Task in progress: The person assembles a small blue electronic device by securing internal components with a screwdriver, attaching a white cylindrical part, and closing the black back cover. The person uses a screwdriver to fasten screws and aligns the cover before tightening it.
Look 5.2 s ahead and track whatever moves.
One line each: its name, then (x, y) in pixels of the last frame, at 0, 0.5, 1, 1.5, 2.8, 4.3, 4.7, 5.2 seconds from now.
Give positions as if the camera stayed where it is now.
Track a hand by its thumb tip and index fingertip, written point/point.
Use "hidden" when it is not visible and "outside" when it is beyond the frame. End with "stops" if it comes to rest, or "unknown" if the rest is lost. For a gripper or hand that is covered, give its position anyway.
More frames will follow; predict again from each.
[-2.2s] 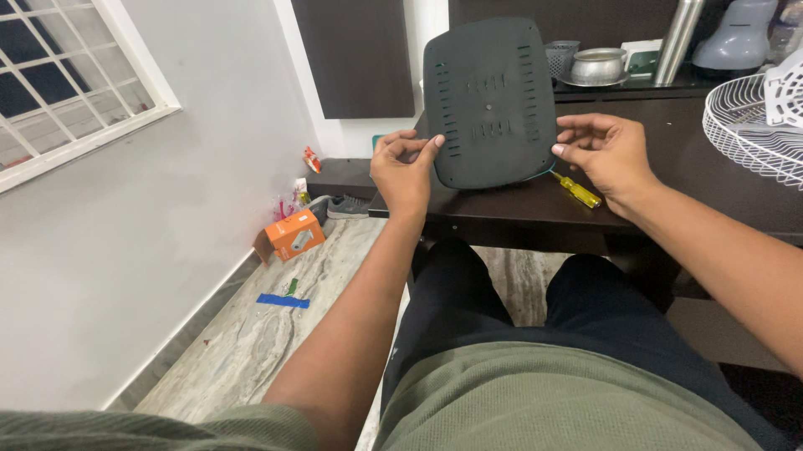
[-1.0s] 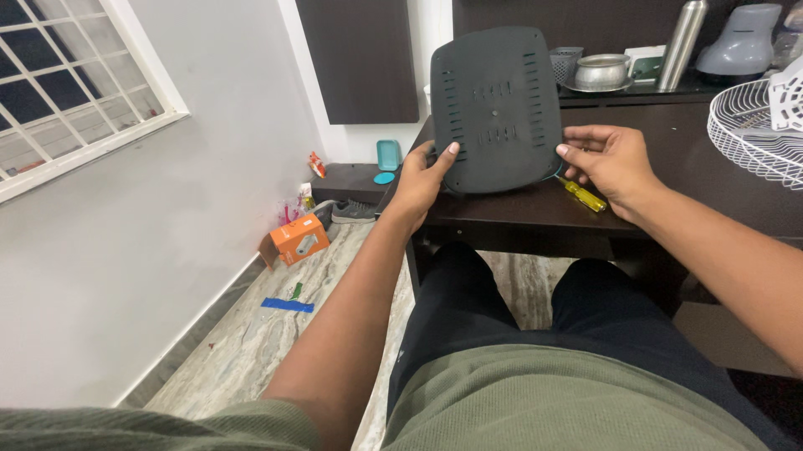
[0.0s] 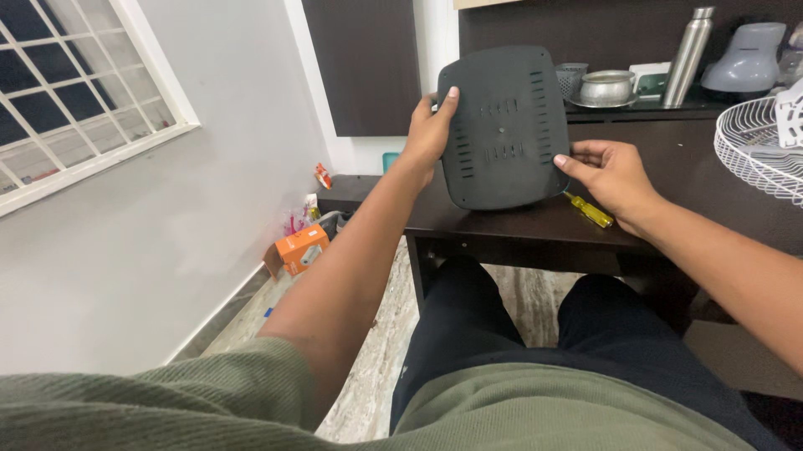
black vented cover plate: (502, 129) (500, 137) (504, 132) (497, 114) (497, 126) (491, 128) stops
teal plastic fan base: hidden (481, 61) (448, 74) (490, 197) (433, 119) (477, 56) (476, 58) (470, 49)
left hand: (455, 90)/(443, 98) (445, 100)/(439, 95) (443, 90)/(431, 100) (452, 95)/(433, 99) (463, 114)/(443, 107) (457, 98)/(441, 80) (456, 98)/(443, 80) (446, 90)/(433, 77)
right hand: (559, 160)/(556, 152) (538, 114)/(554, 97) (559, 110)/(564, 106) (552, 91)/(555, 85) (545, 103)/(558, 89) (528, 114)/(537, 73) (531, 81)/(524, 57) (532, 180)/(529, 157)

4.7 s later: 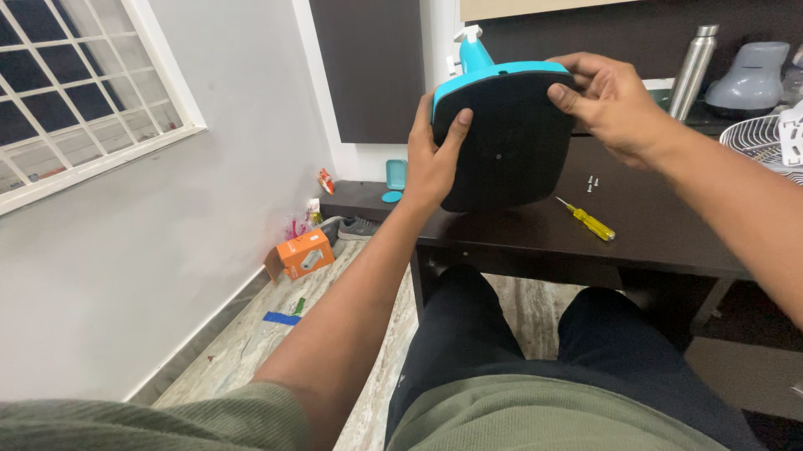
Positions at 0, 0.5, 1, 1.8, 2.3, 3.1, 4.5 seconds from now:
black vented cover plate: (502, 143) (496, 138) (498, 133) (490, 141) (449, 166) (473, 131) (489, 133)
teal plastic fan base: (489, 70) (482, 61) (448, 73) (423, 109) (419, 107) (412, 105) (431, 129)
left hand: (468, 111)/(454, 92) (457, 102)/(444, 87) (480, 164)/(461, 137) (476, 195)/(449, 160) (447, 215)/(416, 193) (456, 177)/(430, 149) (470, 175)/(449, 155)
right hand: (545, 95)/(538, 70) (542, 194)/(539, 170) (546, 192)/(550, 175) (548, 188)/(558, 164) (571, 169)/(557, 156) (579, 191)/(577, 178) (593, 175)/(604, 170)

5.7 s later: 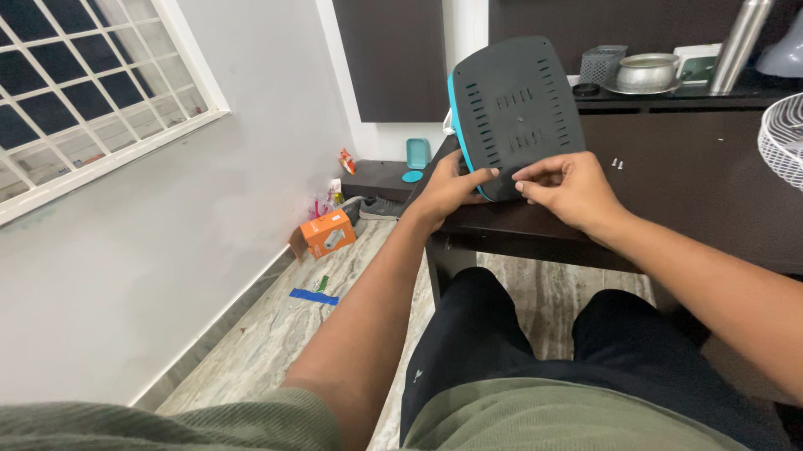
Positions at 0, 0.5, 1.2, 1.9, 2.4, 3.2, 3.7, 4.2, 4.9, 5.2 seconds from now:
black vented cover plate: (517, 119) (521, 110) (524, 113) (526, 113) (524, 112) (532, 109) (529, 112) (531, 112) (540, 112) (545, 111)
teal plastic fan base: (457, 120) (460, 116) (464, 120) (464, 121) (461, 120) (467, 116) (468, 119) (468, 119) (479, 109) (483, 106)
yellow screwdriver: hidden hidden hidden hidden hidden (584, 191) (570, 203) (569, 204) stops
left hand: (494, 172)/(483, 153) (505, 161)/(497, 145) (510, 168)/(496, 147) (512, 169)/(496, 148) (513, 169)/(501, 146) (523, 163)/(505, 139) (524, 165)/(506, 137) (525, 165)/(505, 139) (528, 167)/(508, 143) (528, 170)/(513, 145)
right hand: (520, 186)/(516, 180) (518, 186)/(516, 180) (519, 188)/(522, 180) (518, 190)/(524, 183) (528, 185)/(528, 170) (578, 183)/(573, 174) (566, 196)/(563, 185) (564, 195)/(559, 185) (558, 200)/(560, 190) (559, 201)/(557, 188)

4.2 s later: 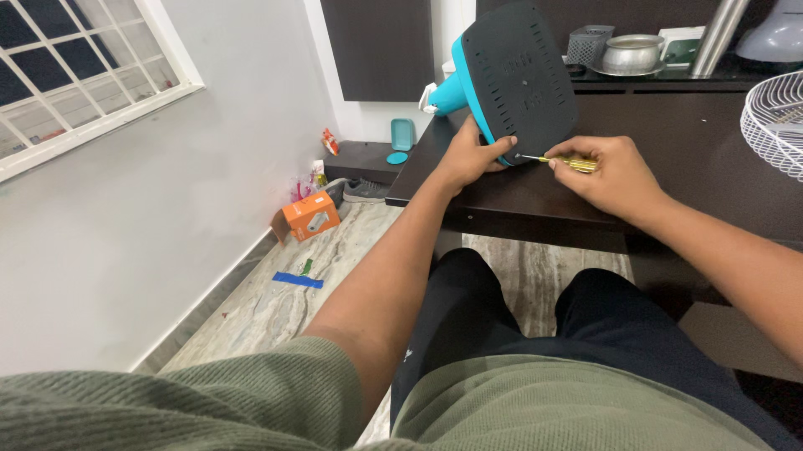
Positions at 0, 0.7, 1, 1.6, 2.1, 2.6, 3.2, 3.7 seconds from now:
teal plastic fan base: (457, 91) (469, 79) (472, 76) (467, 93) stops
yellow screwdriver: (568, 163) (566, 164) (567, 165) (549, 152) stops
right hand: (554, 168)/(549, 159) (548, 173)/(550, 163) (548, 174)/(547, 161) (552, 166)/(545, 148) (546, 169)/(552, 147) (541, 158)/(562, 150) (551, 166)/(563, 147) (549, 169)/(555, 147)

